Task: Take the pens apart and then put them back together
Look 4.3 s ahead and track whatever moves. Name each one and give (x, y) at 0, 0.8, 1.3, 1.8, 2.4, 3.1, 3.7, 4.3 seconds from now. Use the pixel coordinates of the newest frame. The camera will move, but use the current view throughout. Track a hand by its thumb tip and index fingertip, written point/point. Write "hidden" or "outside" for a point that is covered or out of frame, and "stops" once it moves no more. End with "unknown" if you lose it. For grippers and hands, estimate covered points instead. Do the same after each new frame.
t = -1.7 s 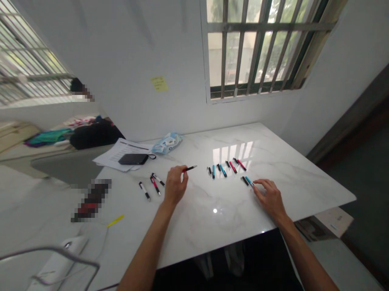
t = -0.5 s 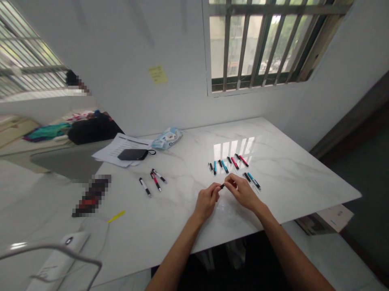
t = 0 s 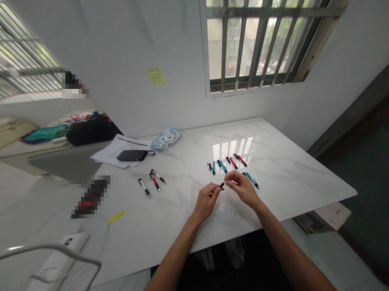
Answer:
black pen grip: hidden hidden hidden hidden hidden (217, 174) (241, 179) hidden
left hand: (221, 188)/(224, 190) (220, 188)/(220, 181) (222, 189)/(218, 180) (218, 186)/(213, 177) (217, 186)/(212, 176) (217, 186)/(212, 177) (217, 186)/(214, 178) (218, 186)/(214, 180)
right hand: (226, 181)/(227, 180) (232, 182)/(230, 179) (218, 183)/(223, 187) (216, 184)/(214, 170) (215, 183)/(212, 170) (215, 178)/(214, 164) (242, 182)/(239, 175) (231, 181)/(230, 176)

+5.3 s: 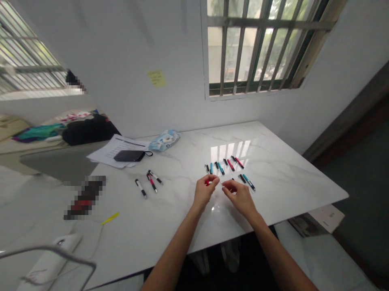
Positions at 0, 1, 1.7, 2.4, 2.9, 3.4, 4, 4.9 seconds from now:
red pen: (208, 184) hidden (222, 181) (225, 187) (229, 186) (243, 179) (239, 185) (237, 185)
thin ink refill: (220, 184) (238, 189) hidden hidden hidden (241, 193) hidden hidden
left hand: (220, 178)/(219, 180) (228, 187)/(229, 186) (227, 182)/(231, 177) (221, 179)/(221, 176) (227, 192)/(226, 189) (230, 190)/(229, 189) (236, 192)/(238, 191) (228, 190)/(229, 183)
right hand: (224, 188)/(222, 186) (241, 192)/(238, 189) (230, 193)/(231, 190) (228, 194)/(227, 191) (234, 182)/(233, 180) (249, 185)/(250, 184) (243, 191)/(243, 191) (241, 194)/(240, 192)

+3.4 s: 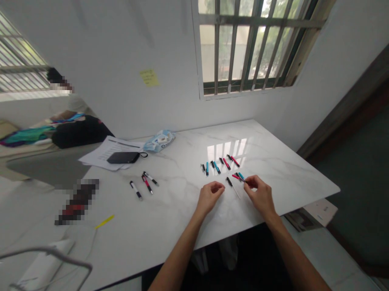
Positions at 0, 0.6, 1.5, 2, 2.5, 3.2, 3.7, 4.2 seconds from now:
red pen: (238, 178) (234, 184) stops
white pen: (151, 179) (151, 179) (151, 179) (153, 182) (167, 172) (192, 181) (190, 182) (188, 181)
left hand: (225, 189)/(225, 189) (232, 191)/(234, 190) (224, 189)/(225, 182) (154, 183)/(161, 179) (170, 175)/(173, 171) (195, 184)/(197, 183) (197, 183)/(196, 182) (195, 182)/(197, 177)
right hand: (244, 183)/(246, 183) (239, 190)/(239, 189) (237, 193)/(236, 191) (238, 193)/(237, 192) (235, 195)/(233, 193) (196, 175)/(201, 183) (196, 176)/(197, 173) (217, 182)/(212, 183)

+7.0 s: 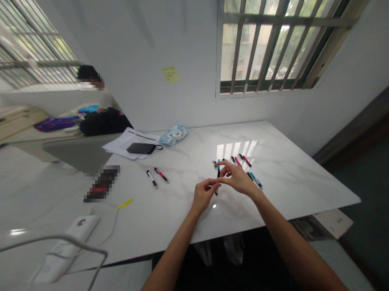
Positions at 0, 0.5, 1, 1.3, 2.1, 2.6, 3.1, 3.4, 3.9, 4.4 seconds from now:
white pen: (217, 186) (217, 185) (218, 187) (216, 186) (215, 188) (216, 189) (209, 177) (201, 174) (220, 183) (221, 184)
black pen grip: hidden hidden (221, 163) (232, 159) (226, 179) stops
thin ink refill: hidden hidden (219, 174) (216, 173) (216, 174) (218, 179) (220, 178) (218, 185) hidden hidden
left hand: (221, 184)/(221, 183) (220, 182)/(221, 182) (220, 183)/(221, 181) (219, 182)/(219, 181) (219, 182)/(218, 181) (220, 184)/(221, 183) (221, 176)/(219, 176) (214, 172)/(212, 172) (223, 182)/(222, 180) (224, 186)/(224, 184)
right hand: (217, 179)/(215, 164) (218, 181)/(214, 168) (220, 167)/(218, 162) (231, 164)/(230, 162) (227, 181)/(226, 175) (220, 175)/(219, 176) (222, 181)/(220, 179) (225, 186)/(224, 183) (230, 182)/(229, 179) (236, 190)/(237, 187)

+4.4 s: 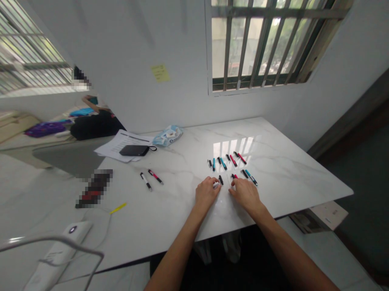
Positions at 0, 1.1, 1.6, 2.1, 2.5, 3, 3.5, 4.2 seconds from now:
white pen: (216, 184) (214, 180) (216, 183) (221, 177) (224, 180) (228, 177) (226, 180) (227, 180)
left hand: (219, 185)/(219, 184) (219, 179)/(220, 178) (216, 173)/(220, 172) (214, 178)/(212, 176) (222, 187)/(220, 185) (219, 188)/(219, 187) (219, 187)/(221, 186) (224, 197)/(222, 176)
right hand: (231, 189)/(232, 186) (223, 189)/(224, 186) (216, 191)/(219, 188) (227, 178)/(228, 175) (228, 173)/(226, 172) (233, 179)/(233, 180) (230, 182)/(232, 184) (230, 184)/(228, 183)

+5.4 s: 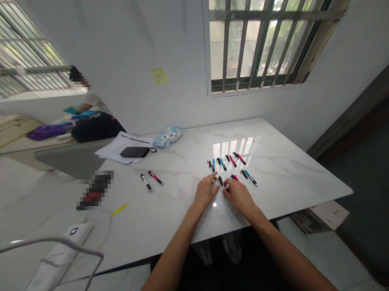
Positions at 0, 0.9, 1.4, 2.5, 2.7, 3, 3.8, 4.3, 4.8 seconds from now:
red pen: (156, 178) (156, 178) (166, 175) (185, 185) (183, 190) (177, 190) (182, 191) (189, 190) (189, 189)
left hand: (218, 186)/(219, 173) (165, 183)/(173, 175) (169, 176)/(173, 175) (195, 186)/(198, 181) (198, 188)/(199, 183) (194, 186)/(197, 181) (200, 187)/(200, 184) (202, 184)/(203, 181) (203, 185)/(203, 182)
right hand: (226, 190)/(224, 187) (226, 193)/(223, 190) (224, 195)/(221, 194) (199, 181)/(199, 180) (202, 176)/(202, 176) (209, 178)/(204, 176) (198, 177)/(207, 186) (202, 179)/(200, 169) (202, 181)/(199, 166)

